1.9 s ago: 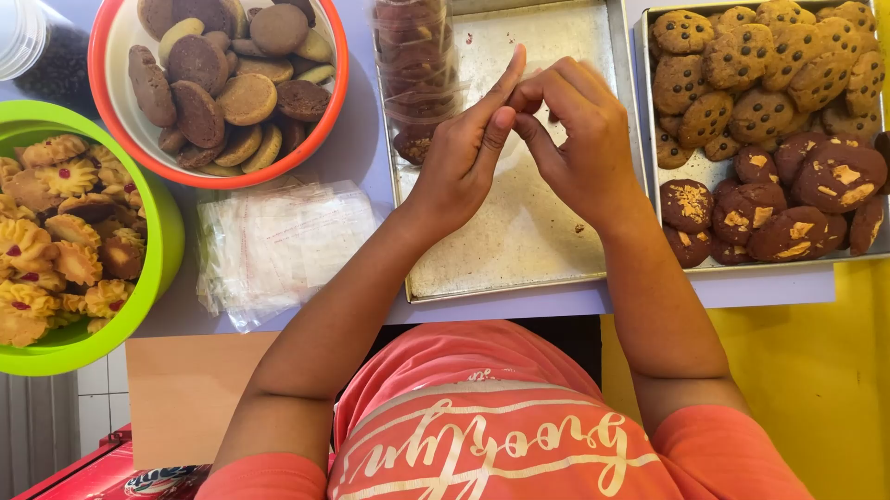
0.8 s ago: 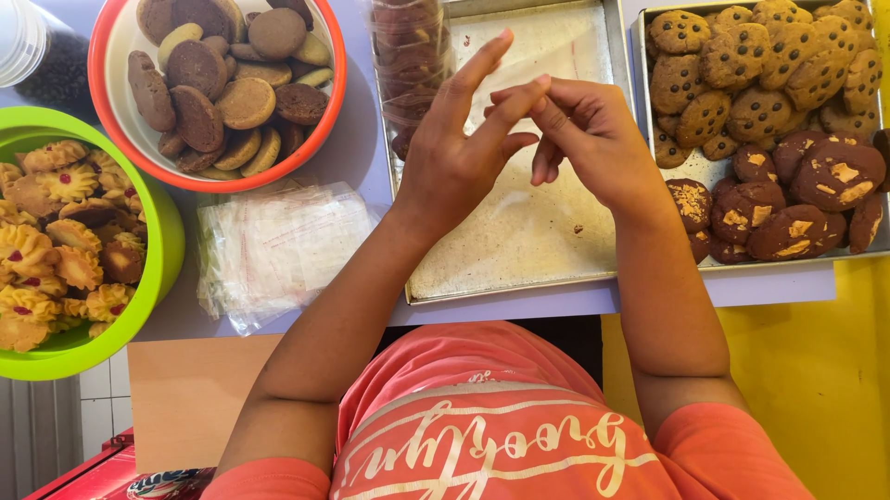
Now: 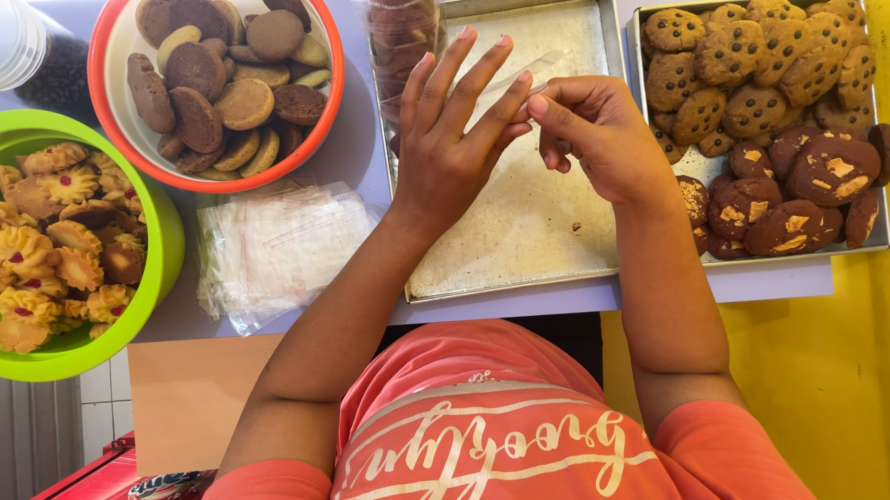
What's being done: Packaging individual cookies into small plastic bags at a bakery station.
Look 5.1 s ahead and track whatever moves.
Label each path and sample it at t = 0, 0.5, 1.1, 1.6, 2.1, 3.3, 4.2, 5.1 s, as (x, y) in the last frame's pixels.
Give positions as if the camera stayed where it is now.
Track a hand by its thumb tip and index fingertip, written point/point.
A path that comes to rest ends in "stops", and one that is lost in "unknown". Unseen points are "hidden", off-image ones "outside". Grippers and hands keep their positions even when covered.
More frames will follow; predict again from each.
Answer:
chocolate cookie with almond flakes: (784, 229) (784, 229) (769, 231) (775, 236) (776, 194) (576, 52) (562, 71) (533, 91)
small clear plastic bag: (523, 81) (527, 91) (536, 101) (541, 116) (547, 110) (505, 86) (522, 87) (519, 98)
left hand: (528, 112)/(529, 76) (516, 101)/(511, 87) (517, 111)/(522, 91) (522, 121)/(531, 102) (522, 118)/(542, 91) (490, 96)/(494, 57) (502, 111)/(498, 57) (509, 115)/(421, 33)
right hand: (530, 103)/(526, 130) (620, 45)/(592, 102) (771, 188)/(765, 161) (783, 225)/(784, 206) (804, 192)/(806, 181) (591, 61)/(649, 20) (568, 74)/(621, 31) (540, 98)/(582, 59)

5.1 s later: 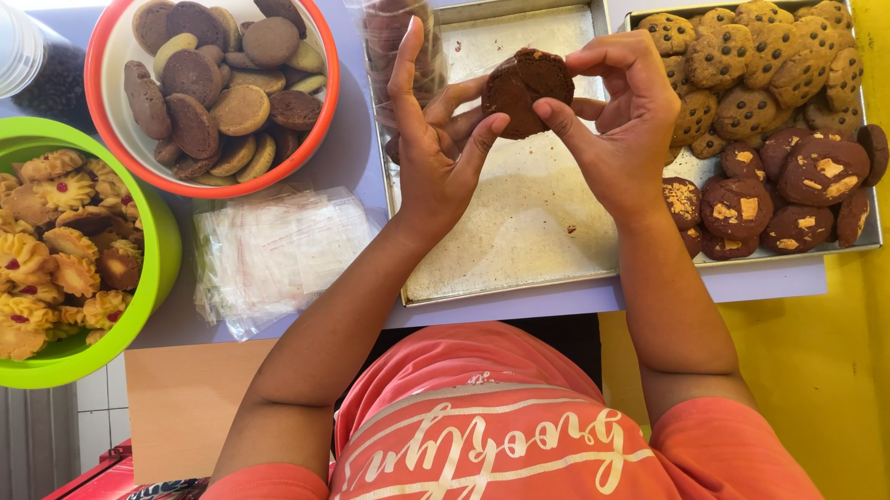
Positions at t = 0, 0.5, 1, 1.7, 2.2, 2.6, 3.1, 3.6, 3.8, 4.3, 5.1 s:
chocolate cookie with almond flakes: (527, 93) (513, 97) (510, 105) (510, 109) (493, 127) (516, 130) (512, 130) (496, 154) (494, 155) (499, 160) (492, 157)
small clear plastic bag: (515, 100) (509, 100) (507, 106) (507, 109) (500, 116) (524, 120) (515, 126) (500, 146) stops
left hand: (505, 117)/(417, 37) (496, 112)/(410, 34) (494, 109)/(415, 35) (494, 112)/(430, 41) (509, 120)/(438, 39) (520, 129)/(523, 113) (549, 181)/(469, 90) (507, 116)/(507, 100) (494, 104)/(488, 117) (498, 116)/(499, 124) (476, 101)/(476, 109)
right hand: (535, 100)/(575, 62) (549, 86)/(573, 64) (541, 88)/(572, 67) (539, 94)/(570, 81) (533, 106)/(556, 72) (573, 78)/(522, 88) (519, 133)/(522, 75) (498, 171)/(503, 76) (492, 173)/(498, 86) (513, 120)/(515, 119) (557, 77)/(544, 111)

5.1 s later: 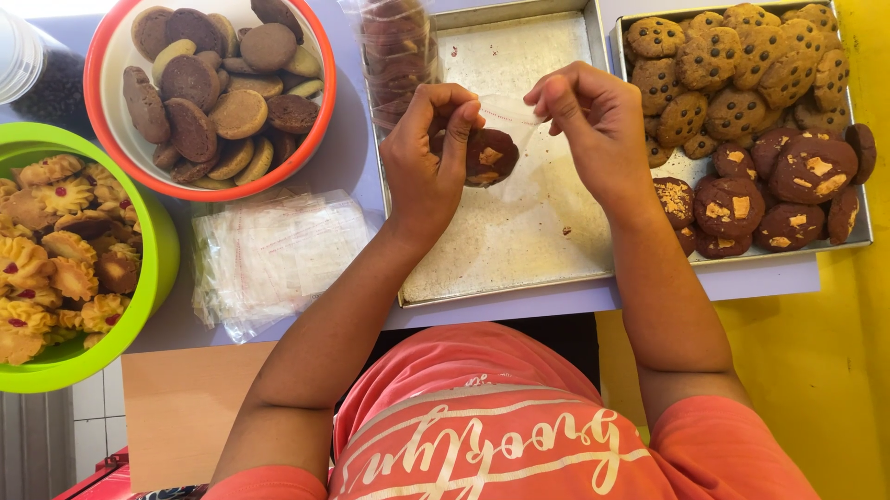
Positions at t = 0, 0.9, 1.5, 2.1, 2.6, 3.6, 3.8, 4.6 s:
chocolate cookie with almond flakes: (487, 157) (500, 152) (521, 155) (521, 153) (522, 150) (502, 164) stops
small clear plastic bag: (491, 147) (501, 145) (520, 147) (520, 145) (520, 141) (505, 150) stops
left hand: (470, 103)/(470, 111) (476, 103)/(476, 109) (491, 120)/(469, 76) (476, 102)/(498, 100) (497, 113)/(495, 116) (483, 106)/(488, 110) (480, 105)/(485, 109) (485, 107)/(492, 114)
right hand: (549, 79)/(537, 112) (517, 116)/(525, 127) (538, 100)/(537, 113) (538, 99)/(537, 112) (539, 96)/(539, 109) (562, 108)/(508, 102) (556, 94)/(524, 83) (532, 118)/(506, 110)

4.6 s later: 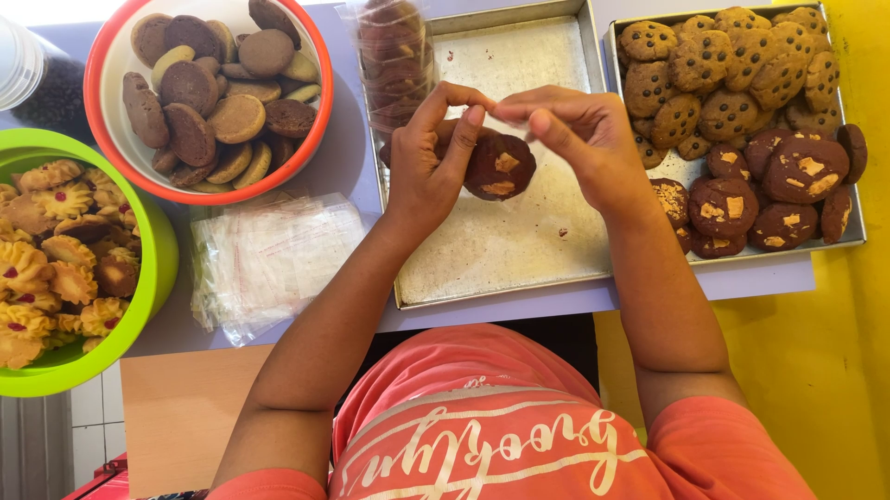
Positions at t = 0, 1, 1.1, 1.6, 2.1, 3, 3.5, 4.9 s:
chocolate cookie with almond flakes: (499, 167) (488, 149) (485, 150) (450, 174) (410, 171) stops
small clear plastic bag: (501, 154) (491, 142) (486, 144) (450, 172) (411, 169) stops
left hand: (480, 109)/(487, 116) (456, 100)/(464, 104) (456, 100)/(464, 104) (421, 140)/(426, 148) (376, 143)/(379, 147) (300, 53)/(307, 76) (323, 254)/(312, 220) (301, 256)/(274, 204)
right hand: (526, 119)/(501, 112) (502, 127)/(502, 108) (500, 121)/(498, 120) (472, 136)/(460, 145) (451, 177)/(449, 138) (368, 304)/(346, 282) (359, 324)/(338, 279) (324, 294)/(326, 239)

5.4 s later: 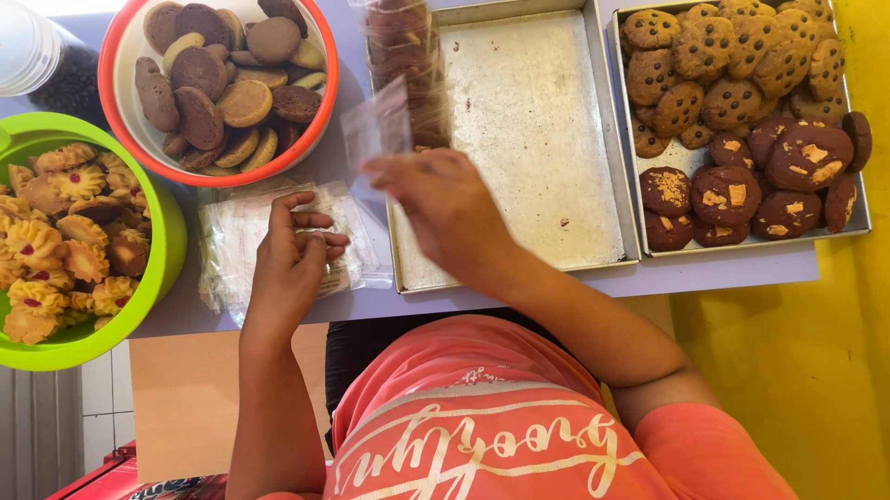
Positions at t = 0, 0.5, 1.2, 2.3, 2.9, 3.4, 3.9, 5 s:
small clear plastic bag: (377, 129) (458, 39) (517, 119) (500, 128) (499, 122) (488, 125) (492, 159) (517, 133)
left hand: (311, 240)/(312, 198) (470, 96)/(467, 38) (495, 92)/(498, 101) (496, 98)/(497, 104) (496, 99)/(494, 118) (487, 92)/(484, 109) (489, 94)/(488, 111) (496, 106)/(484, 113)
right hand: (390, 186)/(370, 184) (471, 113)/(468, 80) (504, 82)/(522, 89) (502, 90)/(518, 100) (512, 116)/(511, 117) (510, 140)/(499, 126) (516, 169)/(486, 148) (501, 172)/(481, 172)

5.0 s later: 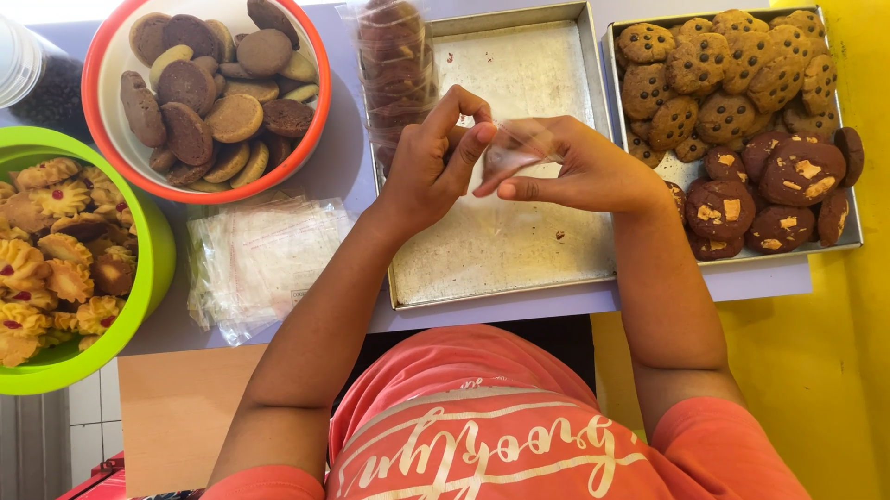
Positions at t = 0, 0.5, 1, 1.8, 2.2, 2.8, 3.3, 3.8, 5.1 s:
small clear plastic bag: (512, 156) (518, 148) (528, 145) (539, 156) (536, 160) (527, 158) (514, 146) (505, 149) (500, 148)
chocolate cookie with almond flakes: (719, 210) (719, 210) (715, 208) (696, 102) (552, 101) (543, 124) (518, 137) (505, 145) (488, 155)
left hand: (490, 130)/(478, 135) (510, 149)/(489, 152) (514, 149)/(502, 157) (524, 167)/(511, 172) (517, 164)/(505, 166) (517, 157)/(498, 153) (516, 149)/(492, 112) (512, 137)/(492, 110) (481, 127)/(476, 133)
right hand: (496, 195)/(475, 193) (517, 160)/(512, 128) (722, 187)/(702, 174) (719, 107)/(743, 69) (576, 87)/(577, 62) (566, 113)/(565, 88) (538, 132)/(539, 101) (523, 125)/(519, 111) (487, 179)/(492, 138)

